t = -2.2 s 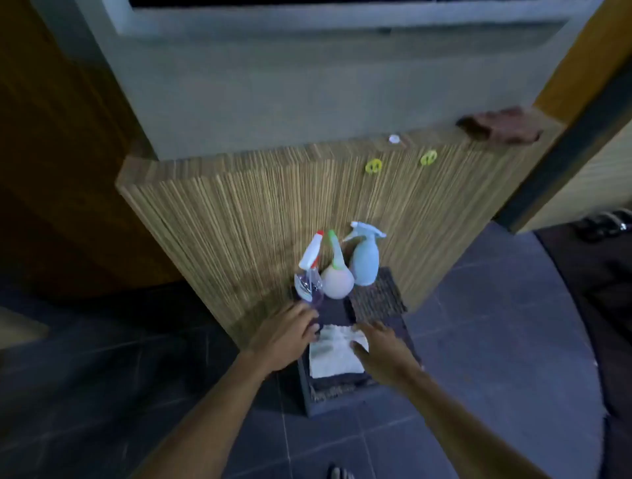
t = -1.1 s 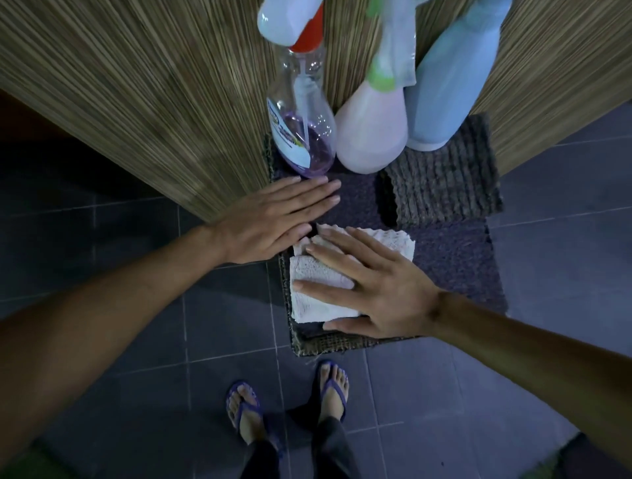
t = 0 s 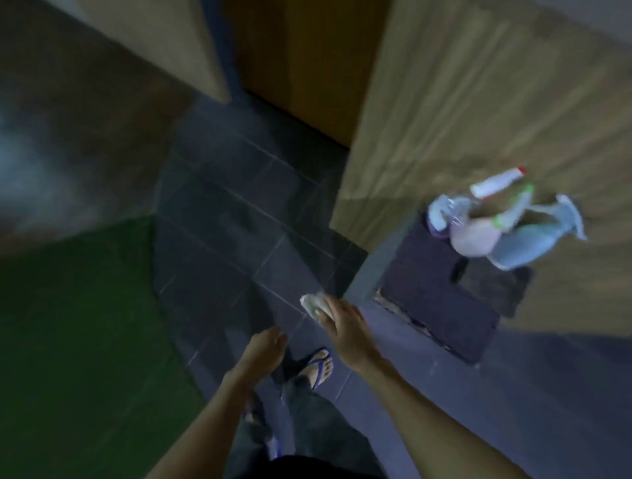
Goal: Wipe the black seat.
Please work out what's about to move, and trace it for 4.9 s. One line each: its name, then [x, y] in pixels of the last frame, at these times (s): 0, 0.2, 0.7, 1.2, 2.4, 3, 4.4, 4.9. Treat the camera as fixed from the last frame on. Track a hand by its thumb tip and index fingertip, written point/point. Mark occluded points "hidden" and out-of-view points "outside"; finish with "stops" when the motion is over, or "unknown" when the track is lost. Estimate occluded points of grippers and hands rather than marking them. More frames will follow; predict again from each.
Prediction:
white towel: [314, 306] [248, 348] outside outside hidden hidden hidden hidden
left hand: [278, 333]/[280, 338] [220, 375]/[221, 391] outside outside unknown
right hand: [317, 309]/[318, 297] [245, 351]/[246, 343] outside outside unknown

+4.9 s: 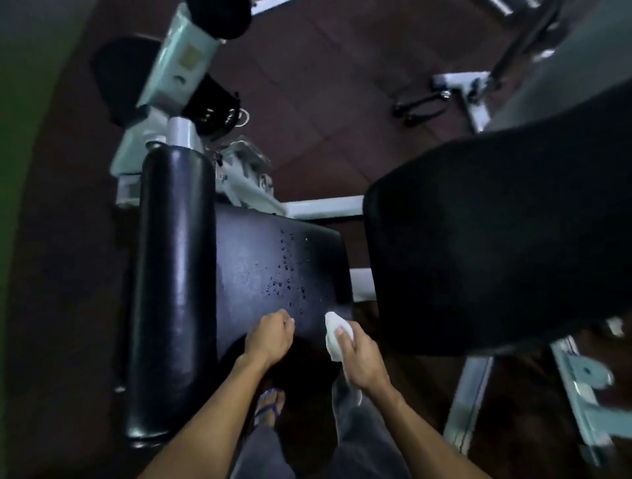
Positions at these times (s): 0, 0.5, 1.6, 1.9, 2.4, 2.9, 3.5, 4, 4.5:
white towel: [336, 334] [320, 272] [324, 250] [317, 301] [322, 268] [336, 277] [322, 286] [305, 277] [313, 240]
left hand: [289, 318]/[288, 329] [276, 273]/[271, 270] [274, 277]/[263, 256] stops
right hand: [339, 328]/[336, 325] [322, 272]/[323, 265] [308, 242]/[319, 235] [307, 313]/[311, 294] [306, 265]/[316, 256] [328, 270]/[338, 263] [313, 288]/[323, 272] [293, 285]/[297, 269] [300, 239]/[307, 227]

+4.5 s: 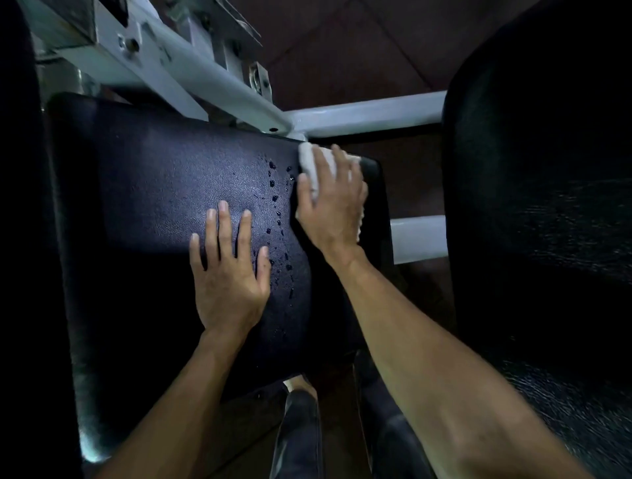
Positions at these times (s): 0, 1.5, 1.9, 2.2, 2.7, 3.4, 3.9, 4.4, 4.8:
white towel: [328, 178] [307, 261] [236, 300] [275, 171] [247, 289] [262, 350] [293, 248] [263, 226] [329, 265]
left hand: [258, 249]/[237, 214] [327, 273]/[319, 248] [249, 295]/[232, 270] [299, 161]/[286, 147] [265, 274]/[258, 260] [282, 354]/[275, 330] [315, 249]/[304, 239] [285, 210]/[271, 206] [354, 264]/[343, 250]
right hand: [305, 176]/[317, 153] [354, 248]/[357, 222] [341, 254]/[351, 225] [332, 259]/[352, 226] [333, 260]/[351, 227] [336, 261]/[353, 229] [337, 261]/[352, 228] [338, 261]/[352, 228] [370, 264]/[368, 235]

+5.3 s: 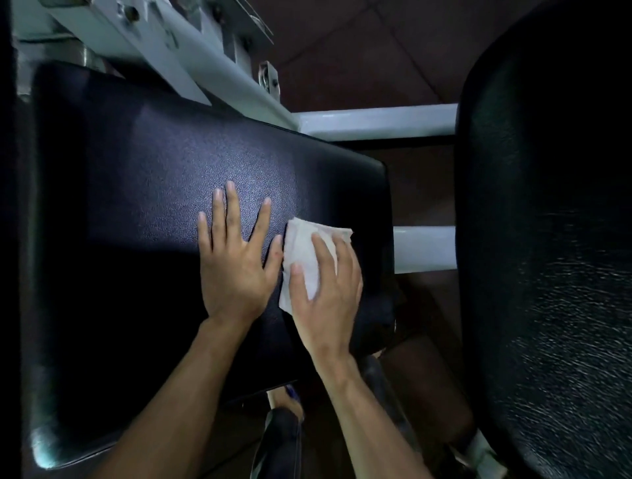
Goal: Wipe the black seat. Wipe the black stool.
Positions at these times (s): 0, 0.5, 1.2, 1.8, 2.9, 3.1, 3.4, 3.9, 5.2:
white towel: [313, 261] [352, 196] [341, 269] [334, 280] outside outside outside outside outside
left hand: [274, 233]/[262, 198] [273, 232]/[262, 195] [272, 233]/[261, 196] [290, 268]/[275, 225] outside outside outside outside outside
right hand: [298, 264]/[316, 237] [359, 179]/[371, 169] [306, 282]/[341, 242] [336, 294]/[336, 263] outside outside outside outside outside

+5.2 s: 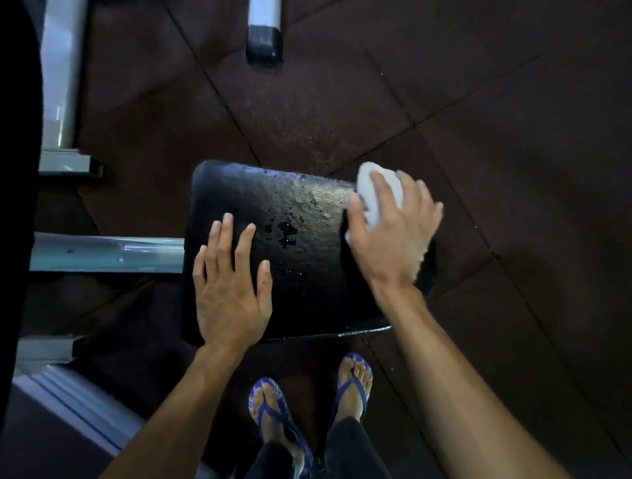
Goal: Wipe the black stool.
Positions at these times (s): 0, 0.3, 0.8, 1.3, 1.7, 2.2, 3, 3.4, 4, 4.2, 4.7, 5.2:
white towel: [377, 201] [336, 287] [318, 260] [325, 225] [327, 248] [267, 213] [314, 265] [283, 211] [282, 217] [330, 244] [322, 247] [359, 213]
left hand: [261, 264]/[243, 229] [261, 265]/[243, 229] [261, 264]/[244, 230] [260, 263]/[245, 229] [360, 229]/[352, 204] [288, 186]/[277, 170] [331, 263]/[324, 228] [306, 189]/[294, 164] [305, 201]/[297, 185] [359, 237]/[348, 208] [277, 252]/[267, 211] [277, 253]/[267, 212]
right hand: [355, 200]/[372, 180] [317, 315]/[319, 278] [297, 284]/[301, 252] [290, 236]/[301, 207] [384, 235]/[395, 201] [387, 233]/[398, 199] [386, 237]/[399, 201] [379, 241]/[390, 205] [380, 241]/[391, 204] [401, 234]/[402, 205] [299, 262]/[318, 225] [343, 214]/[367, 189]

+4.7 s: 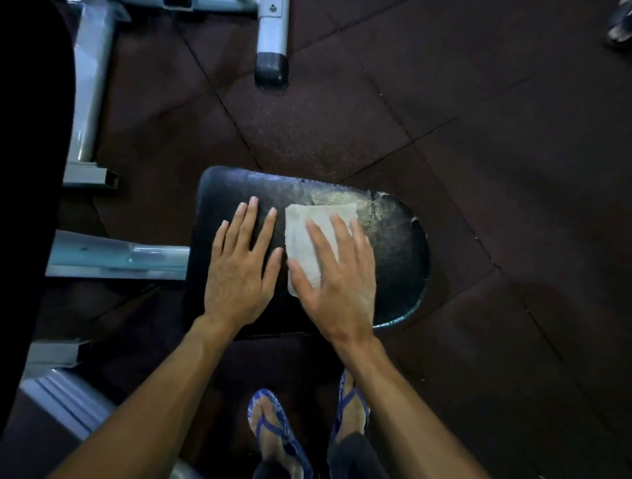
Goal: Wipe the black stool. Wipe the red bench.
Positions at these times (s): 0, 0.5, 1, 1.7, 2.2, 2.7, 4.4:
white towel: [318, 245] [353, 214] [351, 260] [386, 360] outside outside outside
left hand: [276, 250]/[267, 212] [276, 251]/[267, 213] [275, 251]/[265, 214] [303, 379]/[292, 342] outside outside outside
right hand: [296, 258]/[315, 224] [337, 214]/[361, 192] [307, 271]/[338, 225] [387, 380]/[396, 345] outside unknown

